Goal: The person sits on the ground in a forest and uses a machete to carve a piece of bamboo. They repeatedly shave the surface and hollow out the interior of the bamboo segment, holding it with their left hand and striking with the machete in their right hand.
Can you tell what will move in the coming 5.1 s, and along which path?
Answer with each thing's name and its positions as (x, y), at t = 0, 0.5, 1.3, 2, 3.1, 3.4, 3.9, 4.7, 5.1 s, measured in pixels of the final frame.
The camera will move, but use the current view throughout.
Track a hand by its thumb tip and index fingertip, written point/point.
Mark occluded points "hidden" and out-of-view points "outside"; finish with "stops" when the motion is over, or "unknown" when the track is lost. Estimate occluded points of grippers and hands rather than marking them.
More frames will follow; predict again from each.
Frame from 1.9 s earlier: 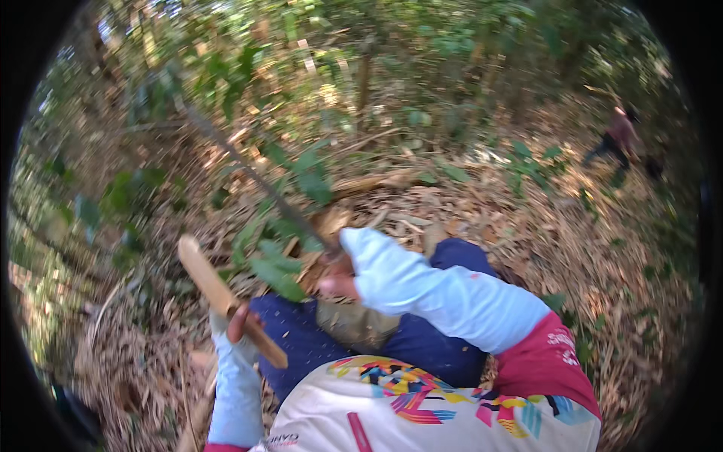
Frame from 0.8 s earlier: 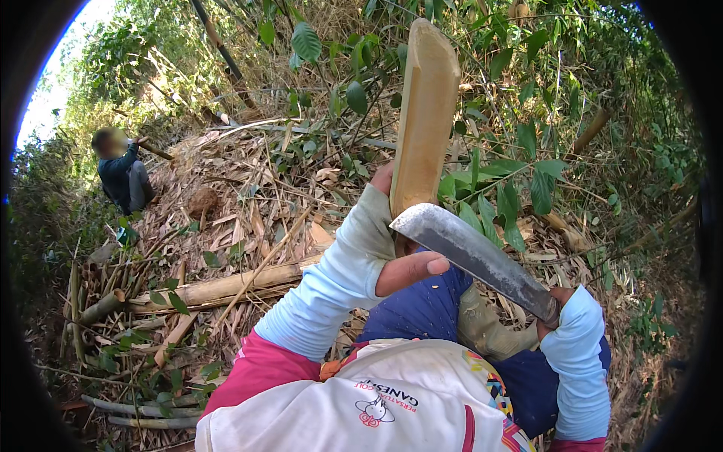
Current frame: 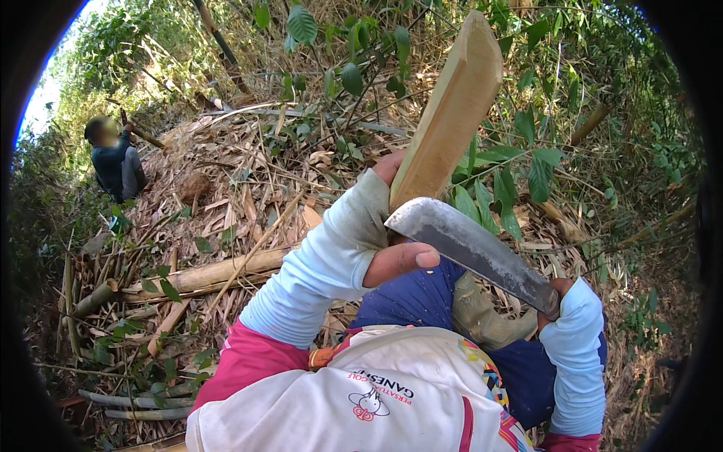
carved bamboo piece: (425, 175) (433, 183) (409, 178) (414, 175) (423, 199) (424, 192) (420, 197) (422, 206) (430, 213)
machete with wooden handle: (486, 257) (490, 253) (497, 246) (485, 247) (495, 249) (498, 246) (494, 250) (496, 255) (507, 249)
left hand: (441, 265)/(419, 153) (449, 261)/(433, 167) (438, 240)/(419, 172) (444, 251)/(415, 153) (433, 247)/(416, 212) (436, 242)/(419, 211) (429, 234)/(421, 193) (436, 244)/(419, 216) (443, 240)/(429, 211)

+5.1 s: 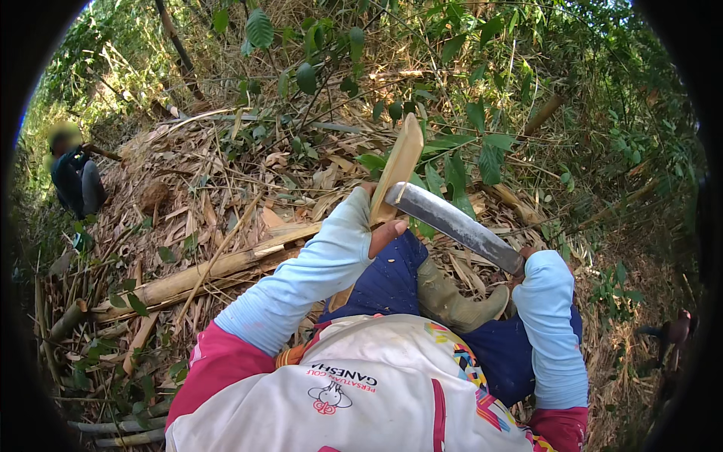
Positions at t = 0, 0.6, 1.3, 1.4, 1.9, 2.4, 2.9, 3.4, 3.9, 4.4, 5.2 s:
carved bamboo piece: (386, 198) (537, 277) (528, 338) (530, 337) (543, 305) (542, 292) (550, 296) (557, 307) stops
machete with wooden handle: (465, 232) (558, 324) (623, 394) (621, 400) (560, 356) (528, 349) (525, 351) (532, 357) stops
left hand: (400, 222)/(385, 197) (531, 290)/(528, 283) (511, 342)/(508, 342) (514, 341)/(509, 341) (530, 318)/(536, 307) (535, 311)/(540, 286) (540, 301)/(541, 287) (540, 328)/(556, 292) (535, 339)/(559, 301) (541, 331)/(557, 300) (538, 327)/(555, 298)
right hand: (521, 275)/(525, 257) (569, 376)/(576, 364) (593, 419)/(592, 422) (591, 418)/(591, 422) (534, 393)/(555, 379) (506, 399)/(530, 379) (512, 400)/(532, 379) (523, 405)/(543, 383) stops

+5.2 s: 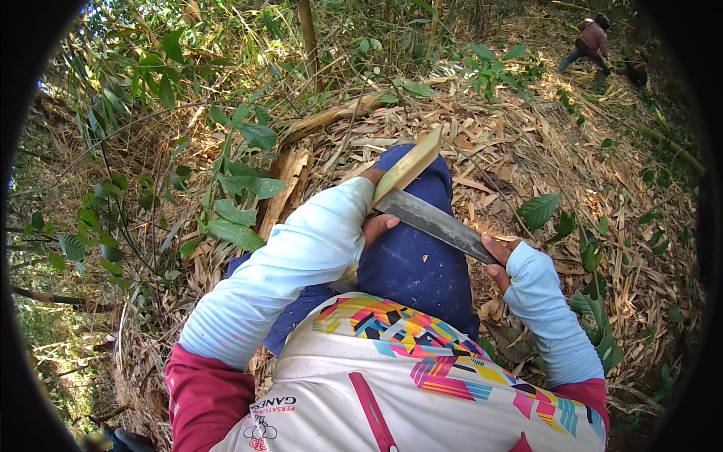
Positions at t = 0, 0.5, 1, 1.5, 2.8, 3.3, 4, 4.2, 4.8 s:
carved bamboo piece: (392, 182) (390, 187) (388, 200) (384, 195) (368, 204) (359, 210) (353, 210) (357, 209) (352, 215)
machete with wooden handle: (446, 228) (444, 234) (441, 247) (439, 242) (432, 245) (427, 247) (423, 243) (422, 243) (458, 221)
left hand: (390, 221)/(381, 176) (388, 225)/(373, 196) (387, 237)/(363, 216) (384, 235)/(366, 198) (378, 239)/(349, 210) (372, 240)/(337, 228) (367, 242)/(339, 206) (370, 242)/(342, 214) (370, 239)/(333, 210)
right hand: (494, 270)/(488, 239) (491, 279)/(487, 245) (485, 295)/(481, 260) (481, 290)/(478, 256) (471, 294)/(470, 260) (465, 300)/(463, 264) (463, 296)/(463, 261) (462, 296)/(462, 260) (477, 279)/(481, 250)

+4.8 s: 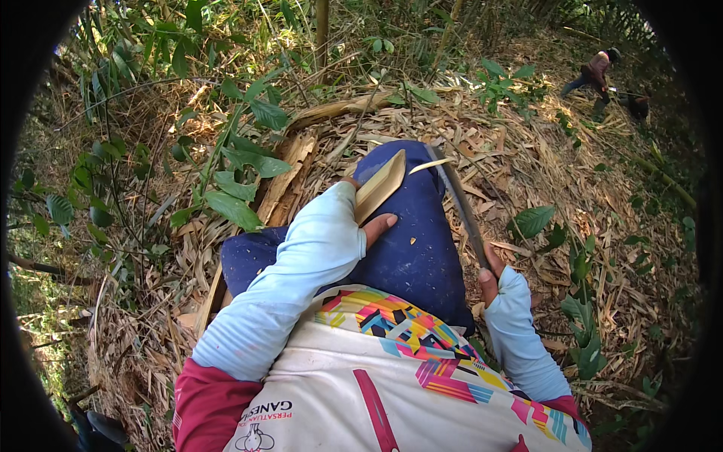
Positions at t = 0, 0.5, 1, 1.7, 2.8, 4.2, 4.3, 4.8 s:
carved bamboo piece: (371, 198) (333, 192) (298, 180) (293, 181) (323, 182) (314, 183) (310, 183) (304, 184)
machete with wooden handle: (467, 217) (496, 228) (500, 232) (504, 162) (475, 195) (474, 199) stops
left hand: (386, 223)/(350, 192) (351, 196)/(343, 159) (318, 158)/(313, 133) (322, 217)/(305, 150) (376, 249)/(320, 161) (372, 267)/(295, 164) (372, 266)/(293, 165) (367, 258)/(295, 174)
right hand: (481, 273)/(485, 247) (499, 255)/(501, 249) (498, 251)/(502, 246) (505, 244)/(520, 191) (587, 218)/(562, 152) stops

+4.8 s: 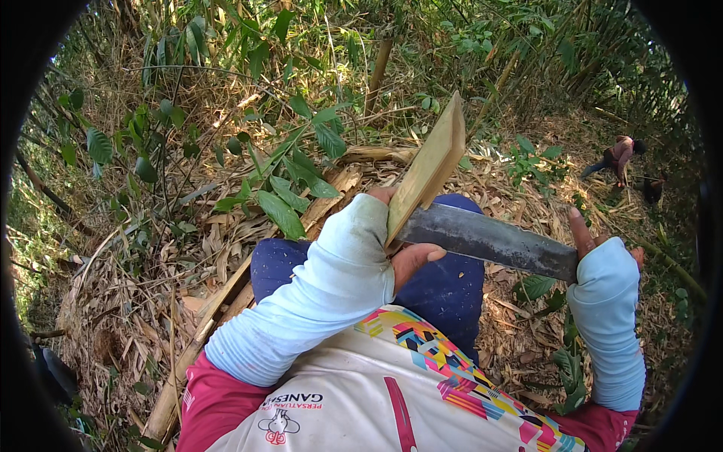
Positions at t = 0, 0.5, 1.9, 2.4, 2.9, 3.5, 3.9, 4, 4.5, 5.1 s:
carved bamboo piece: (409, 198) (401, 199) (396, 196) (396, 200) (405, 190) (397, 196) (397, 193) (395, 194) (372, 199) (359, 180)
machete with wooden handle: (500, 242) (490, 236) (493, 227) (494, 227) (495, 223) (486, 223) (485, 225) (483, 224) (499, 186) (533, 188)
left hand: (438, 261)/(404, 189) (430, 243)/(400, 188) (430, 233)/(393, 184) (427, 240)/(399, 185) (437, 232)/(396, 191) (427, 232)/(393, 176) (428, 237)/(390, 188) (425, 236)/(385, 192) (417, 221)/(379, 179) (402, 189)/(371, 147)
right hand: (586, 268)/(574, 211) (573, 270)/(563, 216) (577, 263)/(567, 208) (575, 260)/(565, 214) (576, 251)/(565, 209) (567, 246)/(555, 205) (567, 247)/(553, 203) (563, 241)/(550, 203) (540, 247)/(547, 198) (525, 254)/(540, 203)

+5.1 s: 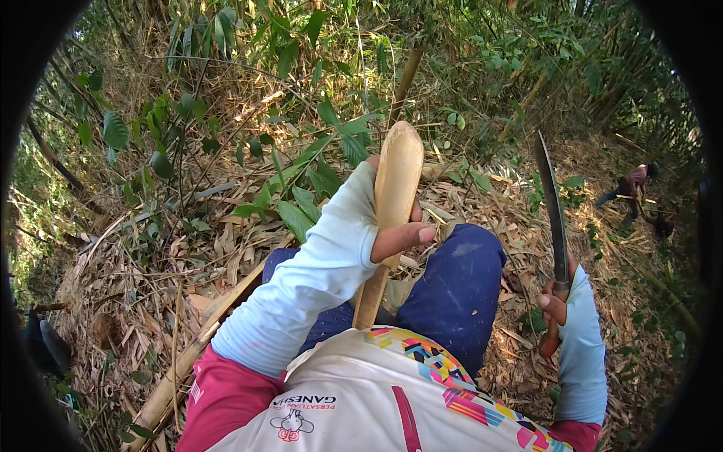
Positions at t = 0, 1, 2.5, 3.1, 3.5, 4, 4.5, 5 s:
carved bamboo piece: (391, 217) (411, 227) (419, 228) (427, 226) (425, 223) (412, 227) (420, 222) (424, 218)
machete with wooden handle: (557, 232) (493, 264) (494, 267) (491, 273) (493, 269) stops
left hand: (435, 234)/(406, 181) (425, 243)/(424, 219) (437, 272)/(409, 225) (440, 279)/(427, 206) (441, 288)/(417, 203) (441, 268)/(412, 223) (446, 264)/(423, 199) (440, 271)/(418, 212)
right hand: (540, 298)/(561, 246) (551, 310)/(544, 269) (549, 315)/(539, 274) (546, 318)/(537, 277) (552, 316)/(541, 277) (543, 320)/(540, 277) (550, 318)/(551, 272) (548, 321)/(544, 277)

